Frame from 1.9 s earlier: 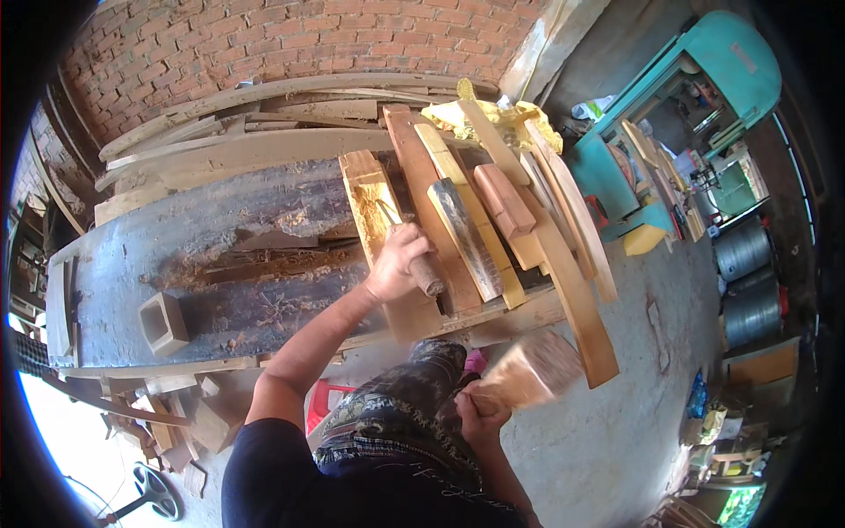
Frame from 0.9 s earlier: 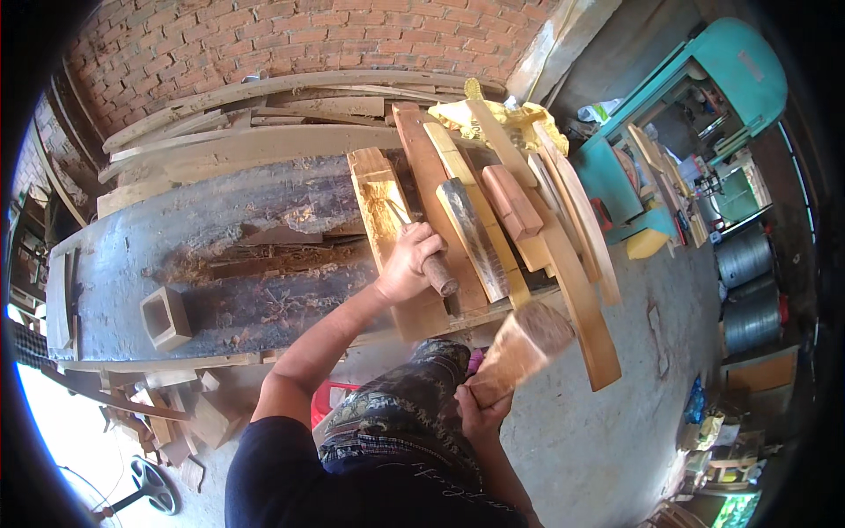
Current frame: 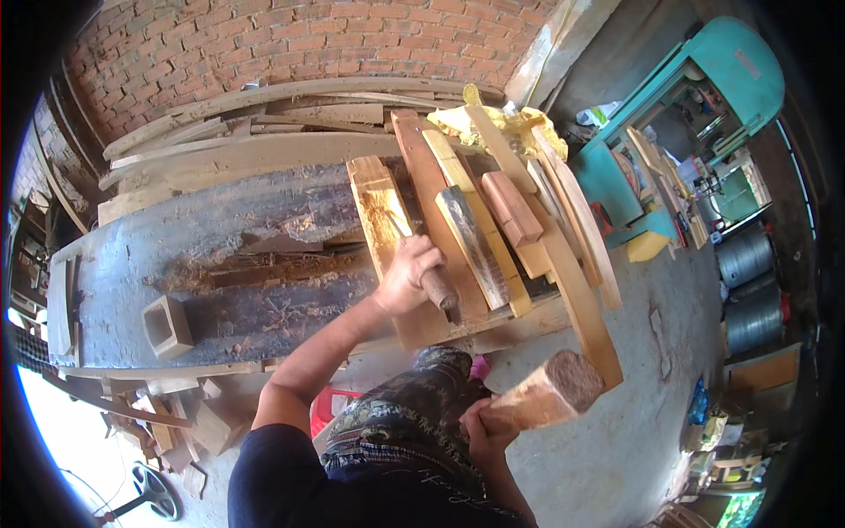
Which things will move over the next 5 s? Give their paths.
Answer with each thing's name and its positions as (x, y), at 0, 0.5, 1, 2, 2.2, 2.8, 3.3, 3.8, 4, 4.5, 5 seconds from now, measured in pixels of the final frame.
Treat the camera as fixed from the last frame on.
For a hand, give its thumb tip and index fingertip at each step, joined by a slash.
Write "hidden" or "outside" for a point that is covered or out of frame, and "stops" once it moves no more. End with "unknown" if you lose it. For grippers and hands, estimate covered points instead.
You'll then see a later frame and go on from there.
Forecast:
wooden-handled chisel: (426, 275) (428, 265) (427, 263) (423, 269) (387, 243) (433, 272) (436, 252) (433, 250) (434, 261) stops
wooden club mallet: (535, 400) (519, 386) (479, 339) (475, 348) (449, 339) (528, 347) (534, 335) (534, 345) (515, 344) (480, 317) (518, 333)
left hand: (442, 283)/(441, 266) (447, 280)/(442, 260) (449, 281)/(437, 259) (432, 284)/(435, 266) (415, 258)/(408, 240) (448, 284)/(450, 265) (453, 266)/(446, 250) (451, 263)/(443, 246) (447, 268)/(443, 253) stops
right hand: (465, 416)/(473, 405) (464, 393)/(471, 387) (451, 386)/(467, 375) (445, 382)/(457, 373) (433, 378)/(447, 370) (491, 391)/(502, 376) (491, 375)/(506, 369) (492, 382)/(507, 365) (484, 388)/(497, 370) (469, 366)/(477, 360) (472, 377)/(485, 367)

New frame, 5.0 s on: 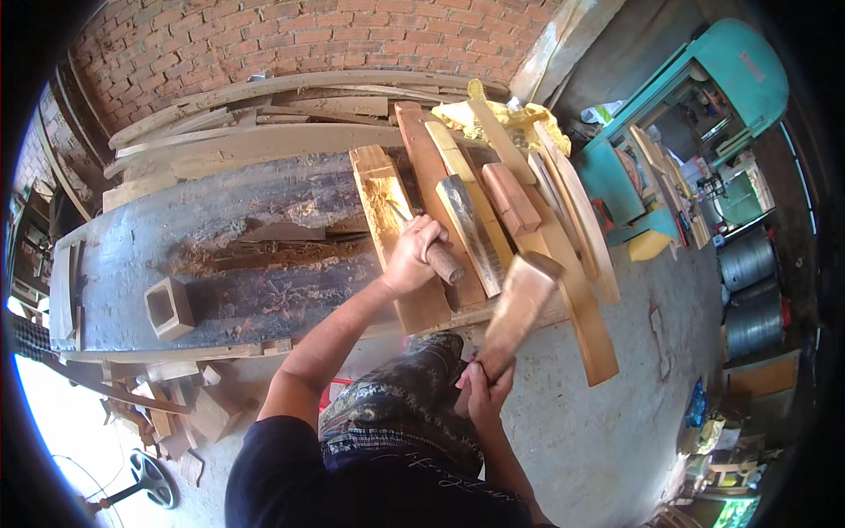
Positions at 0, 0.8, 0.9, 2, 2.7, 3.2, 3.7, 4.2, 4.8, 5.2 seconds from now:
wooden-handled chisel: (432, 249) (415, 266) (413, 262) (424, 248) (422, 261) (417, 257) (424, 254) (428, 248) (426, 244) (435, 241)
wooden club mallet: (514, 321) (487, 331) (488, 332) (479, 315) (506, 321) (500, 318) (513, 313) (508, 315) (573, 375) (499, 315)
left hand: (447, 258)/(441, 243) (429, 273)/(429, 255) (431, 274)/(430, 255) (441, 264)/(438, 249) (438, 257)/(433, 248) (433, 266)/(434, 249) (443, 265)/(440, 249) (445, 255)/(440, 239) (446, 250)/(436, 236) (452, 246)/(445, 236)
right hand: (467, 364)/(481, 354) (459, 374)/(472, 362) (459, 376)/(471, 363) (466, 367)/(479, 360) (476, 365)/(489, 357) (470, 362)/(480, 348) (475, 364)/(490, 349) (483, 365)/(499, 351) (490, 381)/(487, 383) (484, 360)/(495, 353)

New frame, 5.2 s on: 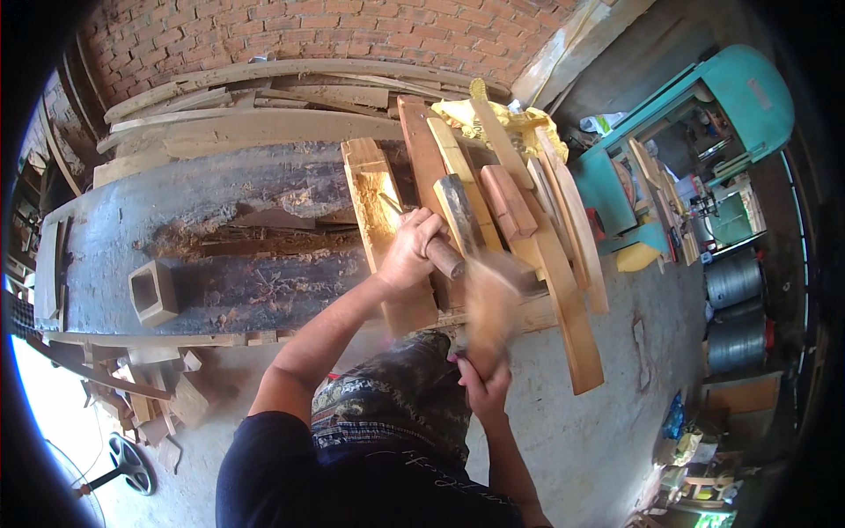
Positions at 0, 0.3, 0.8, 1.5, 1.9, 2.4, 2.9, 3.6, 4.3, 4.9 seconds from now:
wooden-handled chisel: (429, 242) (417, 257) (395, 299) (360, 294) (363, 178) (367, 131) (372, 124) (352, 131) (392, 134) (387, 116)
wooden club mallet: (490, 321) (495, 325) (442, 334) (449, 367) (469, 368) (475, 298) (515, 103) (481, 104) (453, 132) (509, 119)
left hand: (446, 247)/(440, 237) (426, 271)/(436, 255) (394, 311)/(411, 300) (375, 306)/(382, 294) (399, 186)/(384, 180) (405, 129)/(389, 138) (408, 124)/(392, 135) (383, 114)/(365, 120) (425, 138)/(416, 129) (418, 121)/(400, 127)
right hand: (472, 364)/(483, 358) (466, 370)/(480, 364) (436, 377)/(442, 372) (445, 413)/(452, 398) (460, 417)/(467, 402) (471, 351)/(481, 330) (505, 165)/(524, 146) (485, 170)/(514, 142) (472, 185)/(496, 166) (496, 170)/(510, 158)

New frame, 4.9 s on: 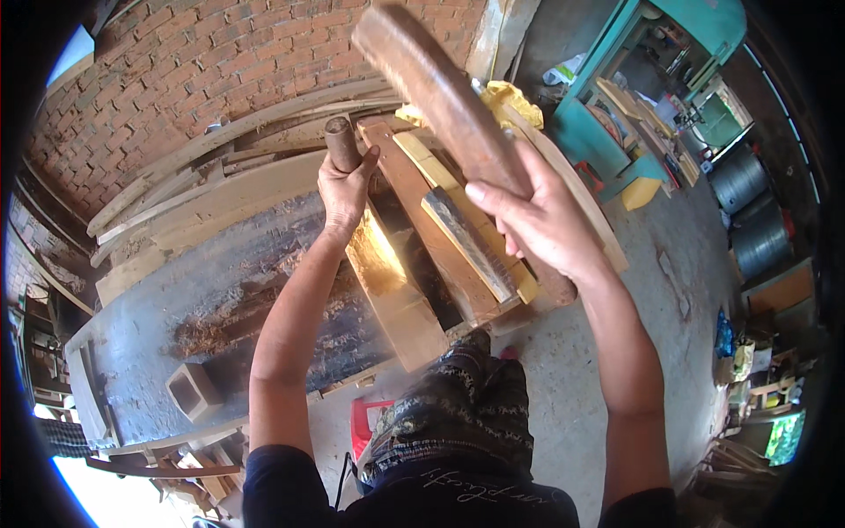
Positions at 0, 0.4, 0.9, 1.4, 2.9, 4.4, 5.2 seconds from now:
wooden-handled chisel: (345, 156) (343, 173) (334, 176) (368, 165) (408, 271) (407, 287) (407, 289)
wooden club mallet: (462, 128) (503, 103) (500, 114) (441, 160) (516, 293) (524, 335) (544, 386)
left hand: (377, 150)/(362, 161) (376, 162)/(359, 171) (371, 165)/(356, 172) (398, 164)/(380, 171) (436, 272)/(420, 260) (418, 292)/(413, 279) (414, 301)/(419, 285)
right hand: (466, 191)/(478, 165) (479, 155)/(494, 100) (465, 157)/(479, 96) (438, 207)/(460, 189) (503, 360)/(515, 340) (488, 376)/(501, 363) (481, 388)/(482, 384)

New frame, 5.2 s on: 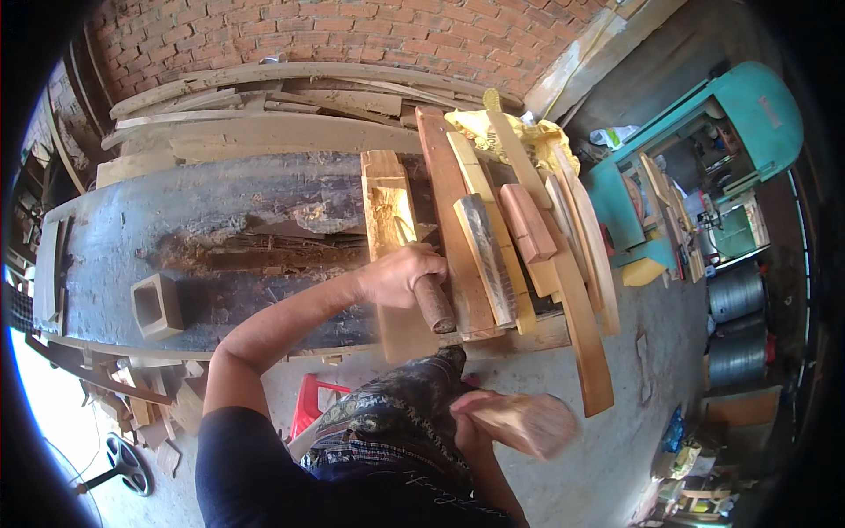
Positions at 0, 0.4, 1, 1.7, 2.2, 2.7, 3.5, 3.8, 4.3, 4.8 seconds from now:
wooden-handled chisel: (422, 281) (428, 281) (426, 281) (418, 284) (421, 290) (420, 291) (425, 267) (417, 297) (314, 190) (357, 164)
wooden club mallet: (518, 421) (465, 352) (484, 383) (460, 347) (525, 388) (458, 357) (471, 340) (496, 366) (505, 356) (518, 361)
left hand: (424, 296)/(436, 282) (433, 298)/(431, 283) (421, 291)/(433, 282) (412, 290)/(429, 279) (433, 303)/(433, 288) (420, 300)/(432, 289) (445, 279)/(439, 262) (427, 292)/(425, 281) (349, 171)/(337, 178) (394, 166)/(378, 167)
right hand: (456, 404)/(459, 400) (440, 395)/(457, 379) (446, 398)/(455, 389) (450, 393)/(462, 384) (469, 419)/(479, 406) (443, 397)/(457, 385) (451, 390)/(466, 379) (466, 399)/(484, 387) (467, 394)/(484, 381) (480, 394)/(493, 384)

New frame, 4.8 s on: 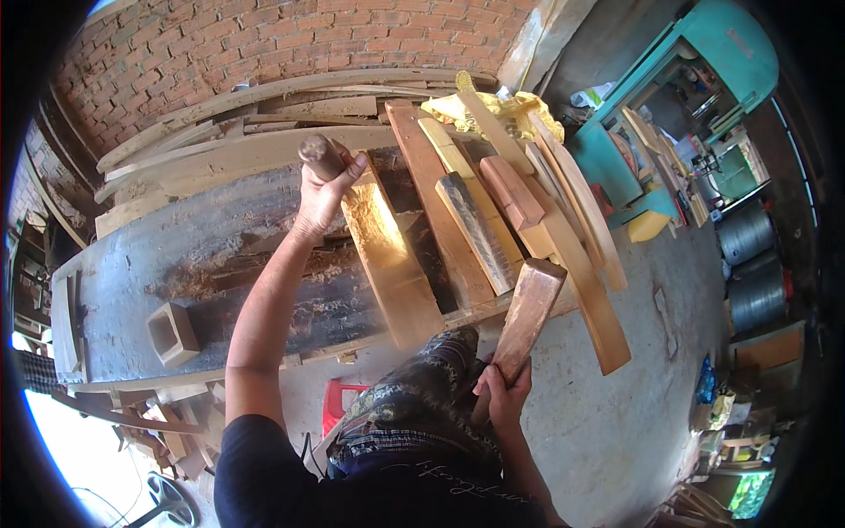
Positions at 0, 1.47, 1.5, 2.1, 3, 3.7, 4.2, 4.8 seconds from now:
wooden-handled chisel: (329, 165) (361, 152) (362, 146) (416, 200) (461, 232) (451, 239) (426, 207) (441, 228)
wooden club mallet: (523, 327) (483, 317) (488, 310) (606, 266) (532, 292) (610, 296) (593, 285) (632, 301)
left hand: (362, 160)/(349, 164) (382, 148)/(369, 145) (388, 143)/(376, 139) (455, 207)/(440, 186) (476, 232)/(465, 220) (467, 235)/(454, 229) (462, 204)/(449, 191) (464, 232)/(450, 225)
right hand: (490, 367)/(502, 355) (466, 357)/(478, 350) (470, 354)/(482, 347) (531, 331)/(560, 302) (512, 356)/(535, 325) (547, 364)/(575, 321) (536, 358)/(579, 304) (547, 355)/(565, 328)

